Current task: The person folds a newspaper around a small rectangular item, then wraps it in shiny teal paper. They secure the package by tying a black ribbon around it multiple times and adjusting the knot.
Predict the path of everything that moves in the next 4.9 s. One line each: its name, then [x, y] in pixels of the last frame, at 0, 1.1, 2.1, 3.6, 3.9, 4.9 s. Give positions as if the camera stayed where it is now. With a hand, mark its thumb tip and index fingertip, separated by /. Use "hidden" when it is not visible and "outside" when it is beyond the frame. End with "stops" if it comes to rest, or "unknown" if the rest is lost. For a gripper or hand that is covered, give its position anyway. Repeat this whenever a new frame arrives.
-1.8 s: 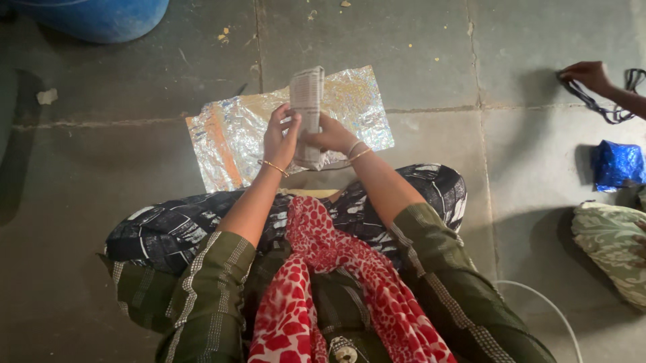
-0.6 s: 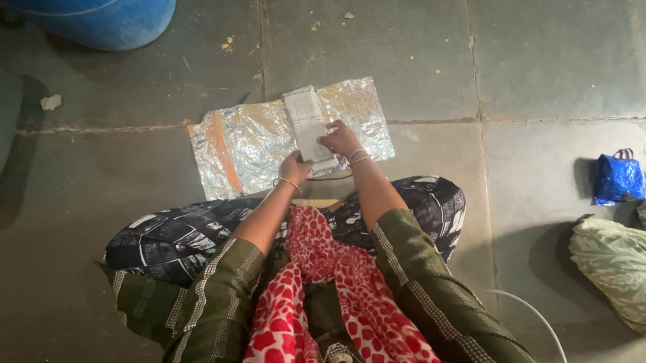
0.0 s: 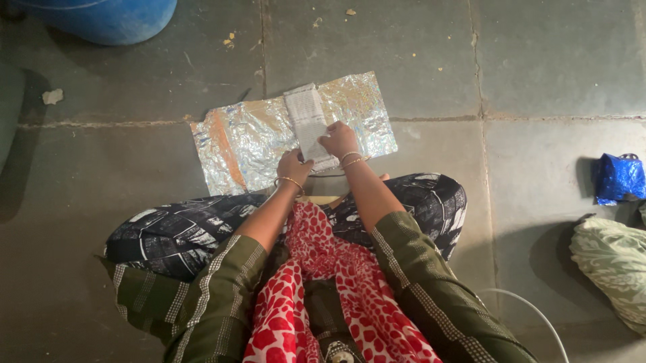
shiny teal and silver wrapping paper: [289, 134] [286, 135] [328, 116] [339, 118] [341, 118] [293, 132]
left hand: [312, 162]/[304, 155] [213, 148]/[191, 160] [286, 100]/[290, 95] [308, 134]/[318, 128] [317, 129]/[324, 123] [272, 184]/[276, 143]
right hand: [320, 140]/[331, 130] [309, 151]/[309, 134] [320, 133]/[318, 135] [308, 156]/[330, 144] [309, 171]/[330, 145] [329, 179]/[326, 150]

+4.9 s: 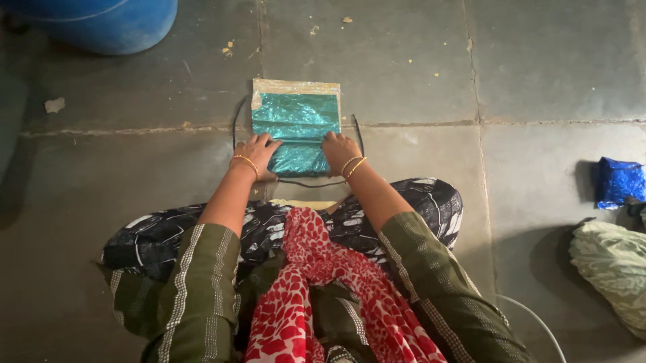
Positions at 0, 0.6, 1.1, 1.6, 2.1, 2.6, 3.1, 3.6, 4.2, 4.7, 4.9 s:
shiny teal and silver wrapping paper: [296, 131] [295, 130] [295, 122] [299, 118] [301, 119] [301, 119] [301, 120] [302, 120] [300, 123] [297, 128] [295, 130]
left hand: [275, 182]/[279, 142] [267, 178]/[266, 139] [264, 166]/[254, 132] [260, 136]/[253, 134] [263, 137]/[256, 138] [262, 136]/[269, 121] [262, 141]/[265, 118] [262, 139]/[266, 116] [273, 158]/[263, 122] [260, 162]/[261, 132] [261, 162]/[262, 131]
right hand: [331, 177]/[328, 149] [333, 178]/[330, 144] [331, 158]/[337, 133] [332, 126]/[349, 125] [330, 124]/[347, 129] [339, 121]/[351, 131] [345, 122]/[342, 116] [344, 123]/[343, 115] [342, 125]/[342, 118] [334, 124]/[342, 108] [310, 156]/[313, 127]

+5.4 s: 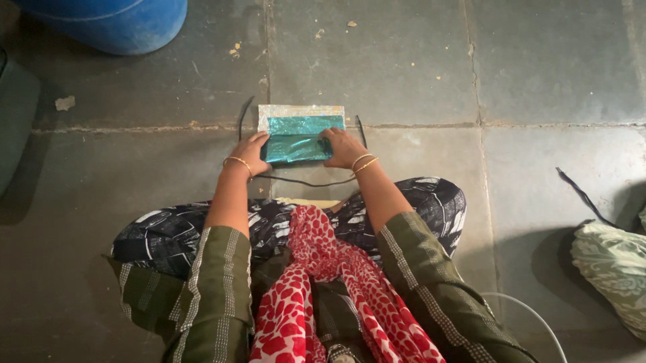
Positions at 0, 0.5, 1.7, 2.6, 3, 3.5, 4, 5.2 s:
shiny teal and silver wrapping paper: [300, 136] [298, 134] [296, 146] [292, 136] [295, 142] [309, 126] [298, 145] [294, 142]
black ribbon: [299, 182] [299, 182] [299, 182] [299, 182] [299, 182] [282, 170] [271, 136] [313, 138]
left hand: [268, 165]/[269, 133] [272, 149]/[260, 139] [292, 151]/[285, 168] [294, 146]/[291, 138] [281, 138]/[280, 141] [286, 163]/[284, 157] [266, 150]/[266, 142] [231, 123]/[238, 129]
right hand: [326, 162]/[321, 137] [327, 137]/[335, 122] [326, 140]/[317, 134] [309, 138]/[309, 140] [314, 145]/[312, 143] [328, 132]/[329, 131] [315, 148]/[314, 148] [365, 131]/[372, 128]

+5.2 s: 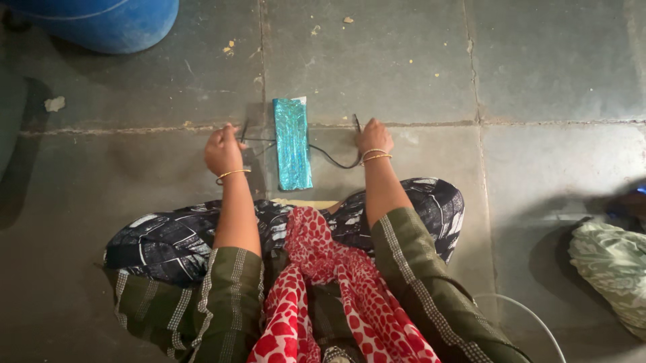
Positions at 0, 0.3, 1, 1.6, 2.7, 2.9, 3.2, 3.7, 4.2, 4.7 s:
black ribbon: [310, 146] [305, 146] [290, 131] [291, 147] [286, 136] [286, 141] [287, 138] [284, 140] stops
left hand: [228, 125]/[235, 131] [204, 121]/[214, 122] [308, 147]/[312, 136] [301, 161]/[297, 158] [292, 165]/[277, 134] [296, 163]/[278, 125] [288, 151]/[282, 151] [242, 148]/[235, 149] [272, 151]/[266, 142] [268, 147]/[267, 146]
right hand: [363, 132]/[369, 128] [361, 133]/[368, 131] [319, 113]/[310, 131] [315, 128]/[311, 119] [298, 134]/[298, 136] [297, 141]/[295, 144] [301, 137]/[297, 135] [336, 130]/[332, 127] [309, 139]/[308, 136] [315, 138]/[311, 135]

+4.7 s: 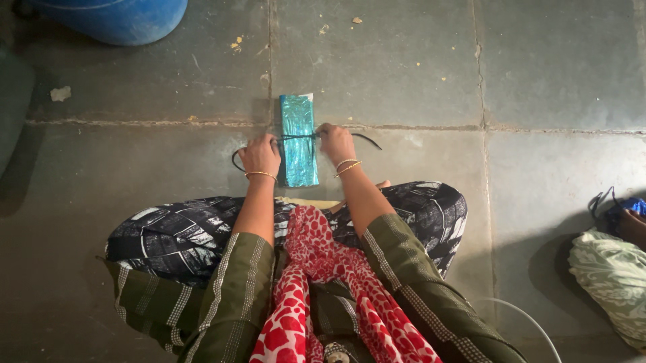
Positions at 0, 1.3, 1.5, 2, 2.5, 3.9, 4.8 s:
left hand: [274, 142]/[273, 140] [270, 140]/[277, 146] [272, 138]/[279, 139] [295, 141]/[299, 143] [303, 150]/[302, 150] [291, 144]/[288, 141] [289, 138]/[289, 135]
right hand: [322, 134]/[318, 131] [318, 139]/[321, 139] [319, 139]/[322, 138] [309, 142]/[310, 140] [312, 136]/[312, 136] [303, 147]/[297, 144] [300, 144]/[300, 143]

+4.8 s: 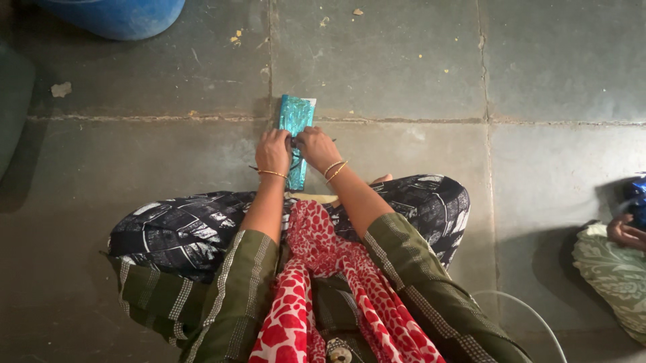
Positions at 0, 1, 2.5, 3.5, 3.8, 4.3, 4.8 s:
left hand: [288, 138]/[288, 135] [291, 139]/[287, 129] [277, 142]/[273, 135] [263, 145]/[262, 142] [253, 149]/[248, 145] [269, 147]/[258, 138] [284, 146]/[275, 136]
right hand: [299, 144]/[300, 142] [302, 139]/[301, 136] [302, 138]/[301, 135] [303, 138]/[302, 137] [305, 139]/[305, 138] [312, 137]/[318, 125] [320, 132]/[322, 126]

